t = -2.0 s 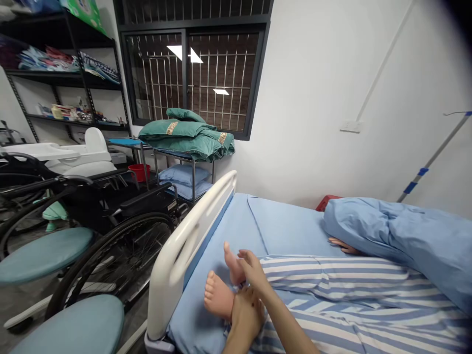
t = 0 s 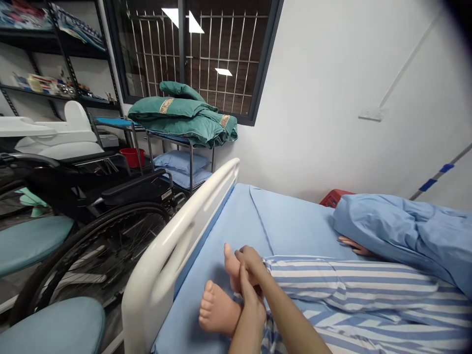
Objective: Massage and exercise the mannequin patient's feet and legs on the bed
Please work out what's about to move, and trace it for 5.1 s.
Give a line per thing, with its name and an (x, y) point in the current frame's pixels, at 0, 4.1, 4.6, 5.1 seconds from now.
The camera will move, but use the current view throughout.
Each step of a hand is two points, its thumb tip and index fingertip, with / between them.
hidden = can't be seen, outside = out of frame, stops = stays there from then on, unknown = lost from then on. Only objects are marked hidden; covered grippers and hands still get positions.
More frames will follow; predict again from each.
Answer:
mannequin's left foot: (218, 310) (218, 310) (218, 310) (209, 316)
left hand: (212, 288)/(215, 286) (253, 266)/(256, 269) unknown

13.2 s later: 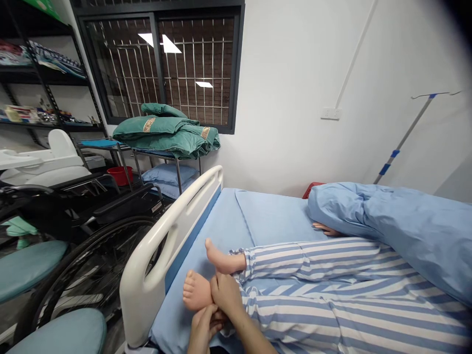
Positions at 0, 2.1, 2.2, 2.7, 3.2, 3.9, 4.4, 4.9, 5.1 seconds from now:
left hand: (219, 304)/(221, 310) (226, 318)/(226, 324) (227, 315)/(227, 323) (227, 319)/(226, 330) (221, 326)/(222, 317) (219, 324)/(223, 325) (221, 323)/(226, 325) (213, 323)/(220, 321) (213, 324)/(218, 322)
right hand: (217, 276)/(215, 284) (218, 283)/(216, 293) (218, 282)/(216, 292) (217, 276)/(216, 285) (218, 287)/(217, 292) (217, 282)/(216, 289) unknown

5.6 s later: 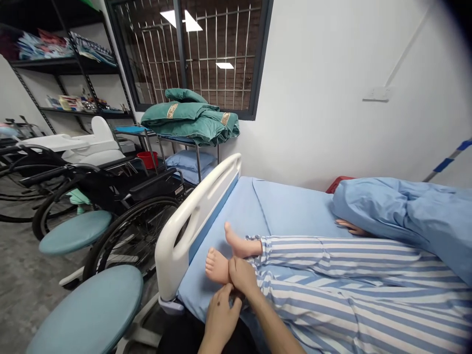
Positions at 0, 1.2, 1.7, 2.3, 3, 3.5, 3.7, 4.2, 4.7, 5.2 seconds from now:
left hand: (234, 297)/(238, 291) (226, 290)/(230, 290) (226, 295)/(234, 287) (215, 254)/(217, 246) (221, 246)/(220, 250) (223, 247)/(222, 249) (218, 248)/(217, 252) (219, 247)/(219, 250) (222, 245)/(222, 251) (217, 247)/(217, 252)
right hand: (233, 260)/(232, 267) (233, 254)/(231, 262) (234, 257)/(231, 260) (234, 257)/(231, 261) (233, 295)/(237, 270) (229, 295)/(235, 270) stops

